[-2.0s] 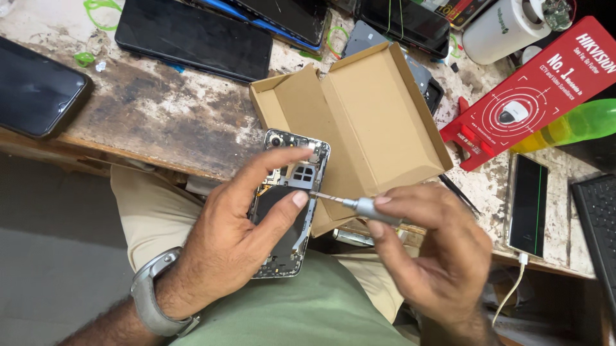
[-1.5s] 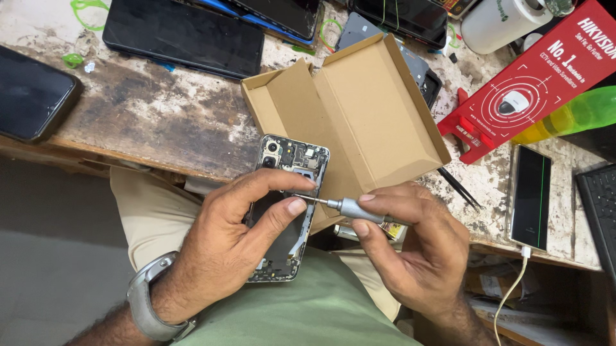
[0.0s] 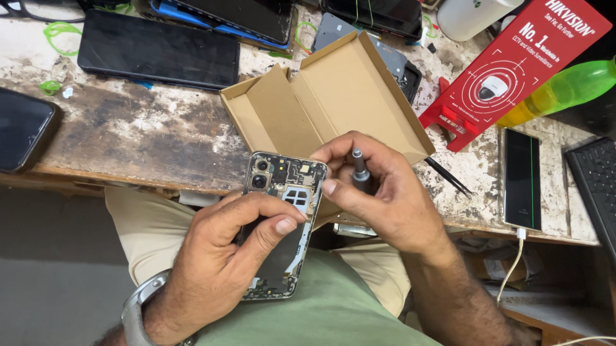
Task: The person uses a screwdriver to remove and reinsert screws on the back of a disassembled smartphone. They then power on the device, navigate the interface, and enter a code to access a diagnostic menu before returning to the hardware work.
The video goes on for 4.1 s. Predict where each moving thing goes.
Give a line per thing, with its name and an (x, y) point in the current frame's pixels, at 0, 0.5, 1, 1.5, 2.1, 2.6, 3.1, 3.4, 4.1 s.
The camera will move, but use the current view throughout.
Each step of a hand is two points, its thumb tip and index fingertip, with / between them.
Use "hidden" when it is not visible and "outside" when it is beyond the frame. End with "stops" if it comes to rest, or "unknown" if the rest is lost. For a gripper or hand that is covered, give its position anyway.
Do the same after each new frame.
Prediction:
smartphone with back cover removed: (278, 226) (280, 228) (282, 225) (282, 223) (283, 224) (267, 218) (259, 215) (262, 191) (328, 102)
silver precision screwdriver: (360, 171) (361, 168) (359, 169) (359, 169) (342, 254) (450, 223) (435, 209) (368, 257) (357, 215)
left hand: (290, 222)/(297, 216) (298, 234)/(303, 223) (293, 227)/(300, 220) (292, 223)/(299, 220) (289, 222)/(292, 230) (268, 223)/(229, 122) (260, 207)/(227, 126) (258, 186)/(214, 109) (270, 128)/(219, 50)
right hand: (327, 185)/(321, 165) (328, 184)/(327, 170) (319, 175)/(321, 164) (314, 179)/(323, 154) (294, 228)/(293, 212) (417, 197)/(425, 194) (413, 192)/(420, 183) (314, 279)/(345, 187) (379, 165)/(305, 159)

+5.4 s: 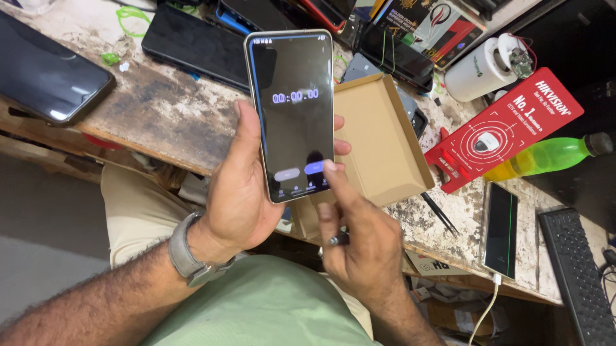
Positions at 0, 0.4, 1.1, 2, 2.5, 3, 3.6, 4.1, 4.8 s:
smartphone with back cover removed: (293, 115) (292, 113) (297, 118) (296, 114) (292, 87) (295, 85) (307, 99) (312, 97) (335, 58)
silver precision screwdriver: (340, 239) (342, 252) (333, 243) (353, 237) (330, 234) (366, 223) (359, 186) (374, 188) (422, 153)
left hand: (233, 103)/(319, 97) (234, 94)/(318, 92) (240, 95)/(321, 95) (241, 93)/(321, 93) (226, 63)/(317, 68) (228, 60)/(320, 62) (251, 68)/(331, 82) (254, 66)/(334, 88) (272, 20)/(358, 47)
right hand: (326, 207)/(331, 168) (324, 219)/(316, 184) (317, 213)/(303, 168) (339, 208)/(329, 168) (327, 216)/(299, 171) (349, 183)/(350, 149) (353, 160)/(345, 109) (359, 155)/(356, 104) (410, 114)/(407, 66)

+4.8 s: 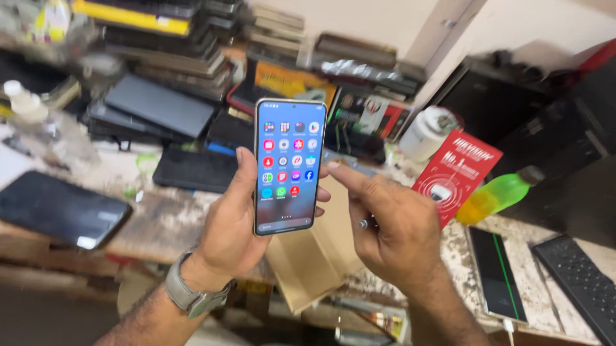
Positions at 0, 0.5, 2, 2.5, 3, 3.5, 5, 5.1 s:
smartphone with back cover removed: (289, 166) (412, 14) (434, 26) outside outside outside outside outside
silver precision screwdriver: (368, 223) (417, 110) (562, 121) (539, 122) (443, 118) (389, 125) hidden hidden
left hand: (238, 154)/(306, 155) outside/(434, 2) outside/(463, 17) outside outside outside outside outside
right hand: (354, 194)/(334, 165) (411, 85)/(402, 24) (553, 66)/(564, 16) (525, 73)/(526, 27) (437, 104)/(417, 52) (396, 127)/(375, 57) (385, 126)/(355, 75) (386, 121)/(354, 64)

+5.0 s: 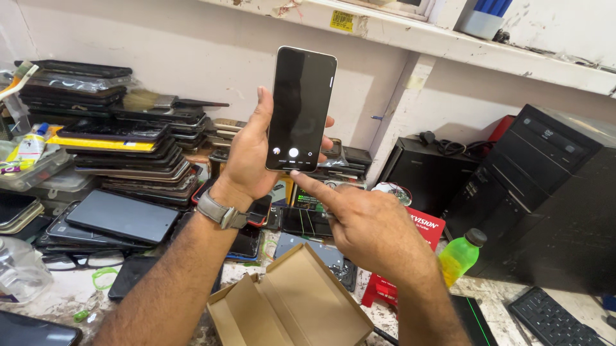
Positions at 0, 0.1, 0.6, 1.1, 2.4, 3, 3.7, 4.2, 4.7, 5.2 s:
smartphone with back cover removed: (300, 110) (302, 109) (301, 110) (311, 117) (307, 117) (313, 117) (315, 118) (313, 121) stops
silver precision screwdriver: hidden hidden (349, 200) hidden (349, 200) (343, 200) (344, 202) (371, 197) stops
left hand: (258, 89)/(319, 98) (258, 88)/(319, 98) (259, 88)/(318, 101) (269, 95)/(327, 111) (265, 97)/(323, 105) (269, 98)/(326, 103) (272, 100)/(328, 104) (273, 102)/(327, 107) stops
right hand: (332, 212)/(298, 174) (333, 208)/(296, 166) (352, 201)/(325, 146) (324, 193)/(305, 141) (350, 200)/(321, 171) (347, 195)/(318, 145) (344, 190)/(320, 146) (377, 196)/(349, 145) (376, 194)/(350, 147) (373, 199)/(347, 155)

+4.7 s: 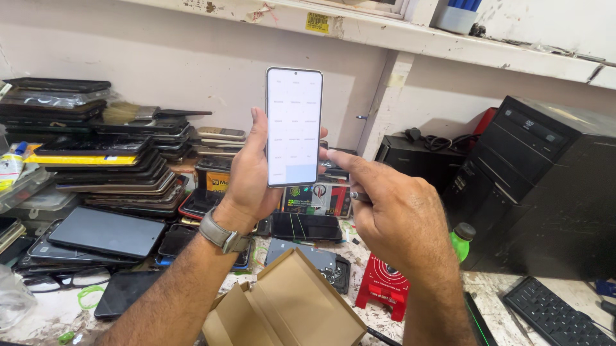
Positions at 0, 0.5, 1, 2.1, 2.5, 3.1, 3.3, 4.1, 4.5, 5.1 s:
smartphone with back cover removed: (294, 127) (296, 129) (290, 125) (286, 119) (289, 119) (280, 122) (265, 153) (238, 316) (243, 307) (243, 310)
silver precision screwdriver: (358, 195) (355, 199) (360, 206) (336, 213) (345, 192) (345, 196) (363, 214) outside outside outside
left hand: (253, 109)/(308, 111) (255, 113)/(309, 114) (247, 111)/(306, 107) (239, 104)/(299, 98) (245, 104)/(301, 100) (222, 114)/(294, 99) (200, 150)/(285, 128) (178, 322)/(260, 285) (184, 317)/(262, 280) (188, 315)/(259, 281)
right hand: (361, 195)/(331, 150) (358, 200)/(329, 158) (353, 210)/(323, 175) (341, 214)/(301, 184) (339, 179)/(323, 136) (297, 197)/(331, 186) (319, 186)/(349, 187) outside/(310, 341) outside outside/(310, 328)

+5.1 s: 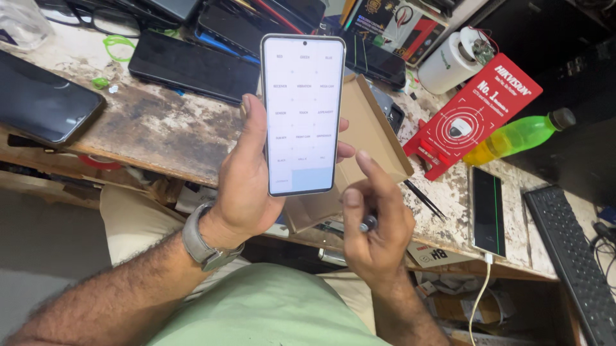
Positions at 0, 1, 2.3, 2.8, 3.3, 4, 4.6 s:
smartphone with back cover removed: (302, 115) (265, 141) (202, 176) (201, 183) (205, 187) (205, 189) (205, 194)
silver precision screwdriver: (368, 223) (313, 248) (354, 243) (355, 239) (356, 238) (346, 220) (363, 253)
open brown cardboard box: (339, 154) (339, 154) (339, 154) (339, 154) (339, 154) (326, 158) (351, 145)
left hand: (243, 98)/(324, 91) (284, 152)/(258, 84) (135, 141)/(237, 126) (122, 157)/(236, 131) (124, 159)/(239, 135) (129, 161)/(239, 141) (137, 168)/(240, 150)
right hand: (350, 190)/(363, 157) (290, 216)/(300, 183) (316, 222)/(319, 196) (316, 218)/(320, 193) (318, 219)/(321, 192) (321, 205)/(337, 173) (348, 217)/(357, 208)

